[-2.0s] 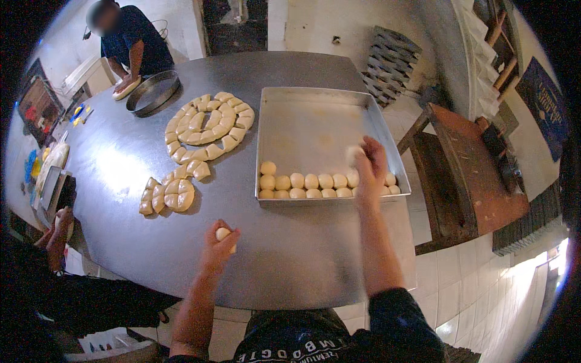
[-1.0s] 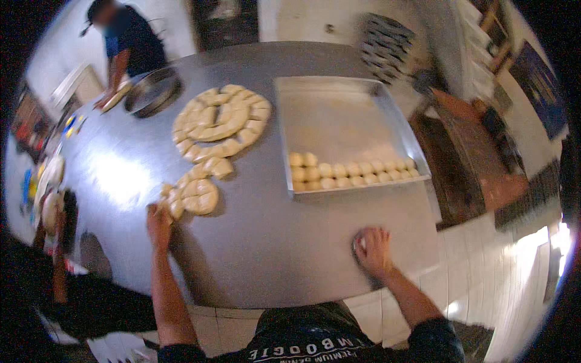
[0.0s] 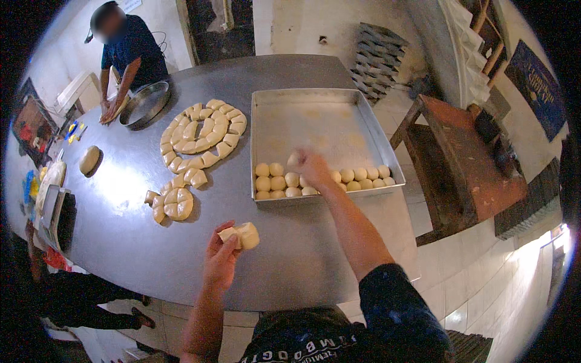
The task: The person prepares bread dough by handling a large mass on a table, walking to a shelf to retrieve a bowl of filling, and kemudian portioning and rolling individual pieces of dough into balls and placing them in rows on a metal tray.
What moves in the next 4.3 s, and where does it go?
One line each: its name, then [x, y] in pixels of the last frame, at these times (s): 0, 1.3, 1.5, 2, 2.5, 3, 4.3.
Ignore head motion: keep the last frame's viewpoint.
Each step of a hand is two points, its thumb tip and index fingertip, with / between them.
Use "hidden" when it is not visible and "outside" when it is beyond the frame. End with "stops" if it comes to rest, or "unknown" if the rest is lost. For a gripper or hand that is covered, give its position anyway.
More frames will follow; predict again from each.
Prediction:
small dough ball: [295, 160] [281, 169] stops
small dough ball: [247, 236] [363, 222] [355, 240] [357, 154] [294, 167] stops
small dough ball: [229, 237] [228, 244] [229, 247] [214, 253] [304, 261] [339, 264] [308, 166]
small dough ball: [159, 214] [159, 214] [159, 214] [159, 214] [159, 214] [156, 214] [275, 250]
small dough ball: [158, 201] [158, 201] [158, 201] [158, 201] [158, 201] [157, 204] [256, 247]
left hand: [232, 238]/[229, 225] [245, 249]/[236, 244] [251, 246]/[243, 246] [225, 249]/[221, 249] [230, 249]/[240, 249] [158, 207]/[150, 203] [257, 250]/[256, 241]
right hand: [297, 161]/[300, 153] [348, 229]/[354, 222] [345, 233]/[352, 226] [354, 159]/[359, 147] [299, 260]/[296, 250] [333, 253]/[337, 245] [274, 245]/[272, 221]

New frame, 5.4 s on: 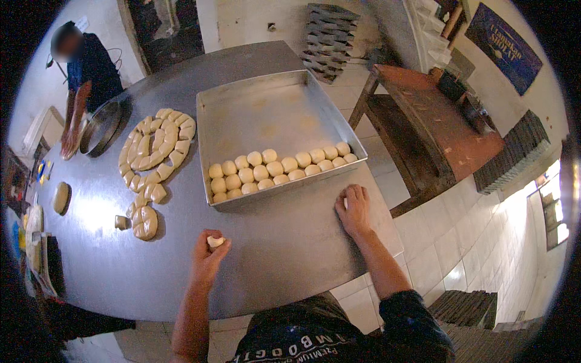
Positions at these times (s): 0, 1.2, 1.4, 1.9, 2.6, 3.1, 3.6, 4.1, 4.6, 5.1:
small dough ball: [346, 202] [279, 153] stops
small dough ball: [215, 241] [303, 221] [303, 257] [332, 202] [290, 148] stops
small dough ball: [140, 231] [140, 231] [144, 228] [189, 279] [211, 262] [307, 244] [299, 214] [335, 218] [304, 144] [304, 144]
small dough ball: hidden hidden hidden [150, 228] [150, 228] [152, 225] [197, 261] [190, 264] [230, 243] [295, 213]
left hand: [230, 246]/[220, 242] [148, 235]/[132, 228] [148, 223]/[130, 215] [182, 273]/[182, 267] [215, 255]/[211, 248] [161, 231]/[146, 221] [191, 257]/[189, 246] [209, 255]/[201, 260] [229, 250]/[233, 243] [160, 220]/[151, 205]
right hand: [332, 211]/[338, 205] [297, 228]/[300, 212] [296, 247]/[300, 237] [319, 213]/[325, 202] [274, 167]/[272, 156] [303, 234]/[302, 216] [295, 216]/[304, 205] [329, 217]/[330, 207] [268, 194]/[269, 179] [288, 220]/[295, 205]

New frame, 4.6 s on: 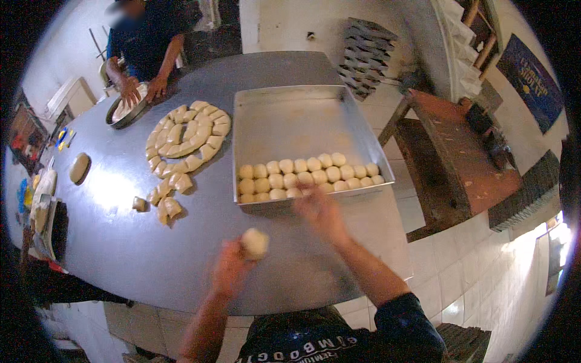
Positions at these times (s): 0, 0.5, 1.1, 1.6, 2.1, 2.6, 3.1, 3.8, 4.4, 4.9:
small dough ball: [254, 243] [323, 225] [361, 232] [392, 146] [357, 160] stops
small dough ball: [172, 207] [174, 199] [218, 239] [229, 245] [307, 268] [338, 253] [355, 209] [398, 145] [366, 159] [366, 159]
small dough ball: [163, 213] [163, 213] [163, 213] [163, 213] [163, 213] [155, 206] [209, 233] [237, 230] [328, 265] [341, 209]
left hand: [253, 250]/[257, 244] [184, 206]/[178, 190] [234, 240]/[224, 239] [238, 243]/[229, 243] [252, 250]/[256, 248] [173, 210]/[167, 195] [218, 230]/[215, 233] [245, 226]/[241, 228] [173, 214]/[171, 209] [151, 202]/[148, 196]
right hand: [303, 202]/[305, 188] [314, 231]/[324, 217] [345, 234]/[352, 228] [388, 150]/[389, 143] [300, 268]/[295, 255] [328, 250]/[334, 243] [347, 213]/[356, 207] [392, 150]/[396, 143] [320, 262]/[316, 247] [329, 219]/[335, 213]

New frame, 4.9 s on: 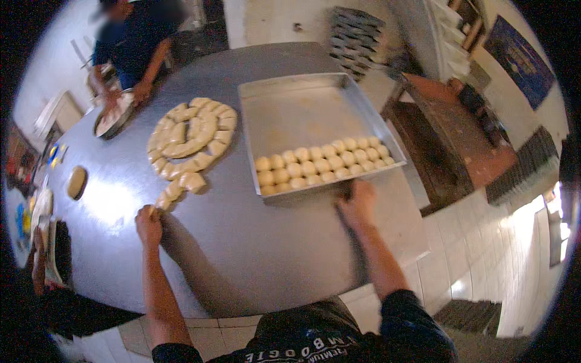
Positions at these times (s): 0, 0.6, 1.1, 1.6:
small dough ball: [350, 192] [363, 196] [254, 154] [254, 154]
small dough piece: [152, 212] [210, 253] [249, 230] [327, 217]
left hand: [154, 214]/[149, 207] [224, 247]/[219, 251] [249, 238]/[256, 236] [179, 196]/[167, 183]
right hand: [340, 204]/[345, 198] [363, 196]/[362, 184] [257, 221]/[250, 205] [322, 224]/[327, 211]

